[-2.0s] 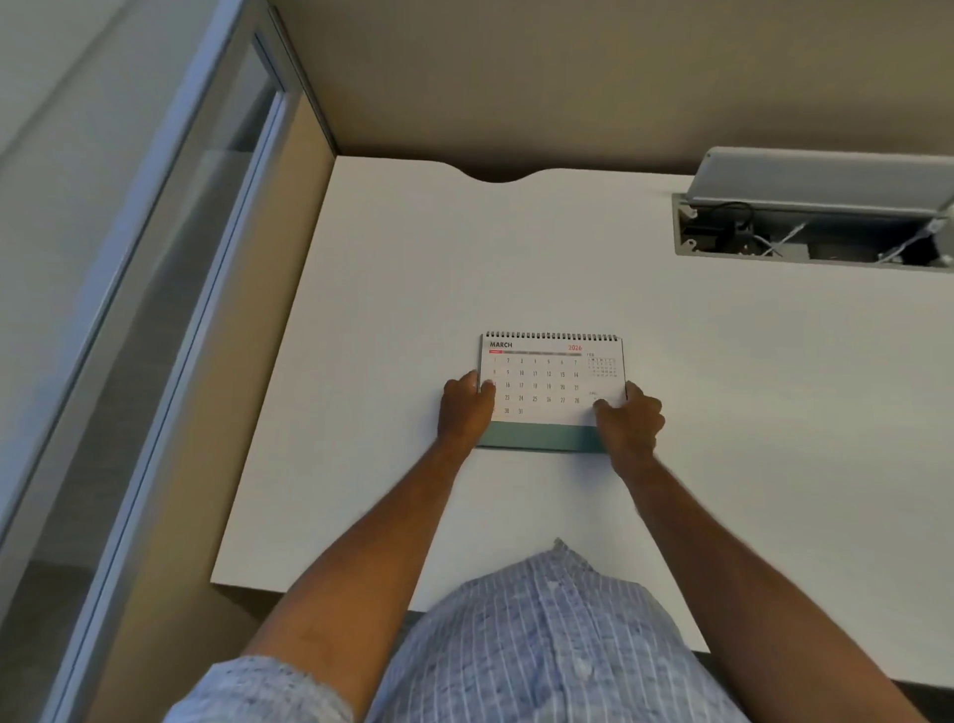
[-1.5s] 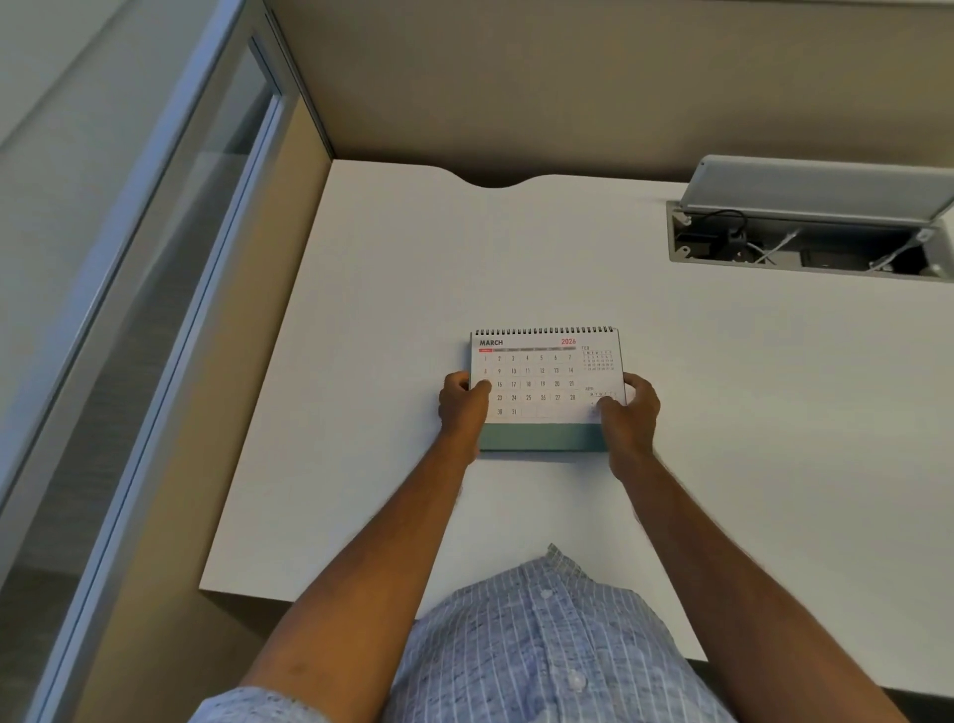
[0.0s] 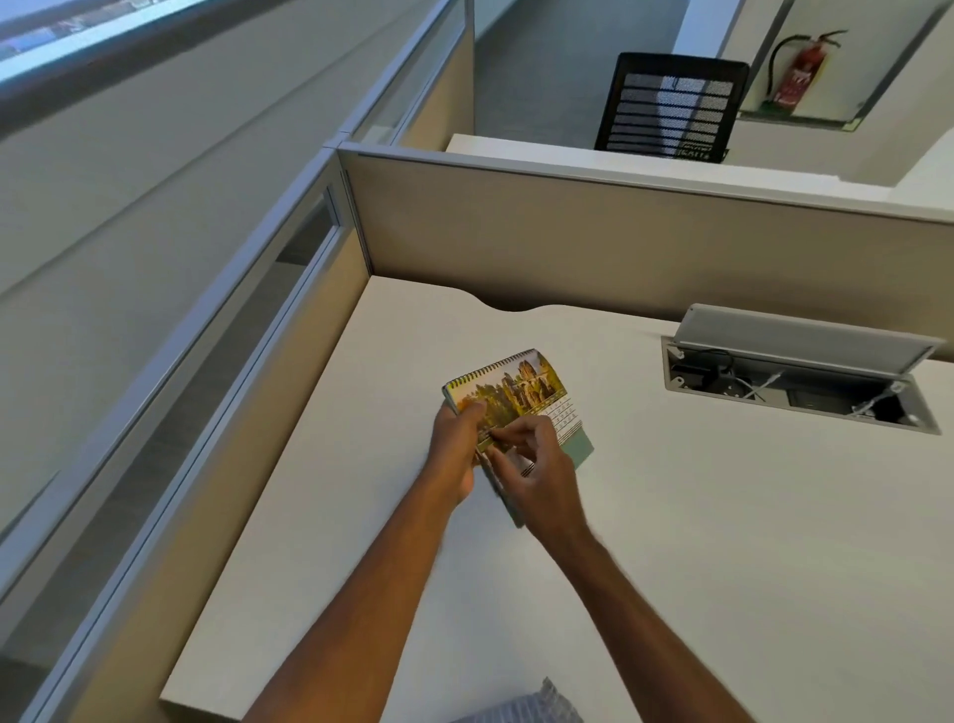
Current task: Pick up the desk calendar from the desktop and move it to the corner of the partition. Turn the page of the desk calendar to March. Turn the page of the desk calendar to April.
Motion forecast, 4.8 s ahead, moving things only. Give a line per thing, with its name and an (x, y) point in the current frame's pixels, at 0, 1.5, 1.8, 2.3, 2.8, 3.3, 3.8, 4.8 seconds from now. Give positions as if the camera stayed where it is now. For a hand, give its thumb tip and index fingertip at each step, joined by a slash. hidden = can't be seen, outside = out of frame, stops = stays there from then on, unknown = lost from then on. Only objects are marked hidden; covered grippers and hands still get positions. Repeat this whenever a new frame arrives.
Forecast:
spiral-bound desk calendar: (519, 425) (419, 291) (410, 297) (412, 292) stops
left hand: (479, 407)/(484, 393) (343, 277)/(338, 267) (332, 283)/(336, 283) (339, 266)/(340, 271) stops
right hand: (492, 450)/(513, 425) (483, 292)/(477, 296) (468, 291)/(464, 297) (465, 300)/(470, 295) (465, 315)/(470, 306) (462, 311)/(471, 308) (464, 284)/(458, 295) (459, 256)/(444, 244)

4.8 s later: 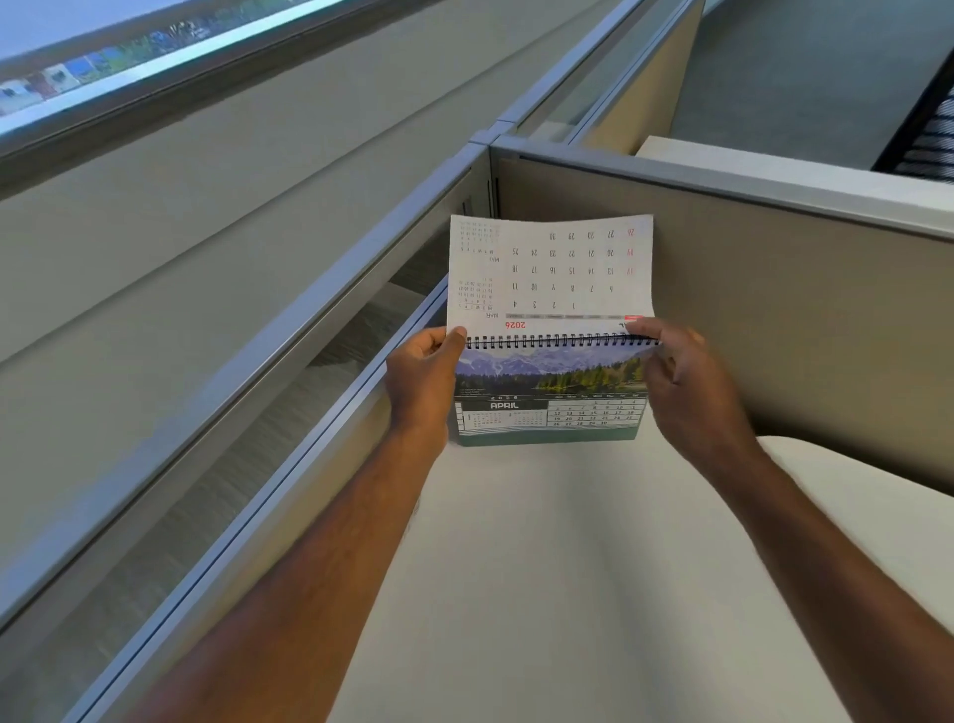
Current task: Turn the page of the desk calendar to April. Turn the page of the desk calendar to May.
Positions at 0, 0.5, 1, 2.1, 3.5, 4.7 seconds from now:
spiral-bound desk calendar: (552, 388) (553, 394) (554, 391) (555, 392) (555, 391) (558, 409)
right hand: (656, 353)/(632, 326) (666, 359)/(636, 331) (628, 439)/(645, 407) (787, 315)/(691, 296) (657, 407)/(672, 356) (659, 404)/(685, 376)

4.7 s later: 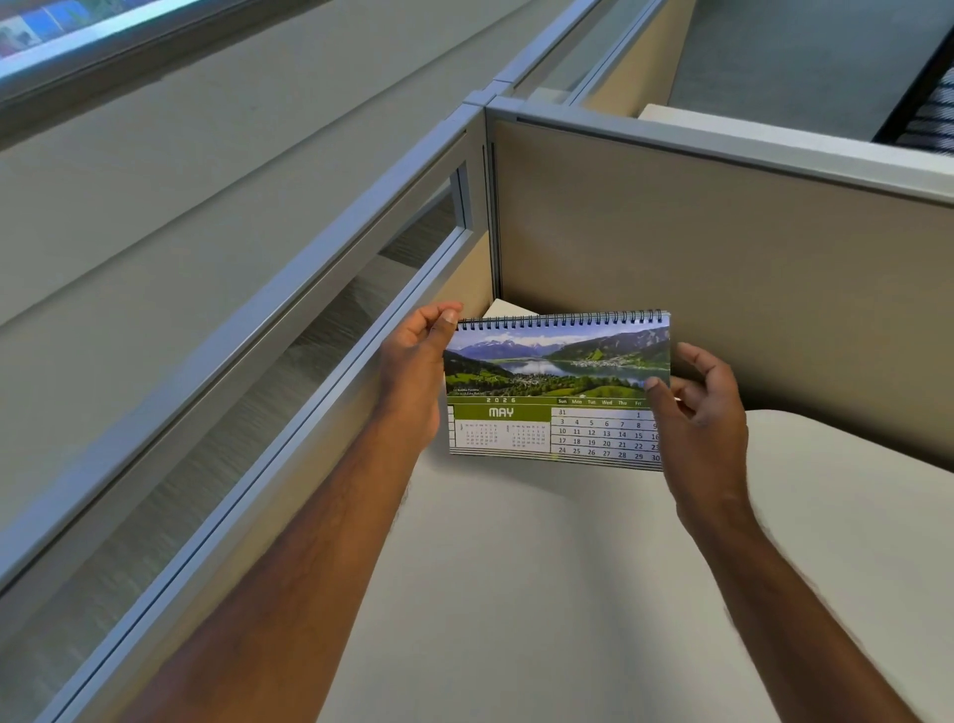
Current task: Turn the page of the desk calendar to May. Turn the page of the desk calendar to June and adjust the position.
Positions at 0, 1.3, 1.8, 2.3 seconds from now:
spiral-bound desk calendar: (555, 383) (546, 360) stops
right hand: (656, 378)/(683, 349) (642, 339)/(641, 284) (660, 329)/(624, 305) (654, 331)/(626, 304)

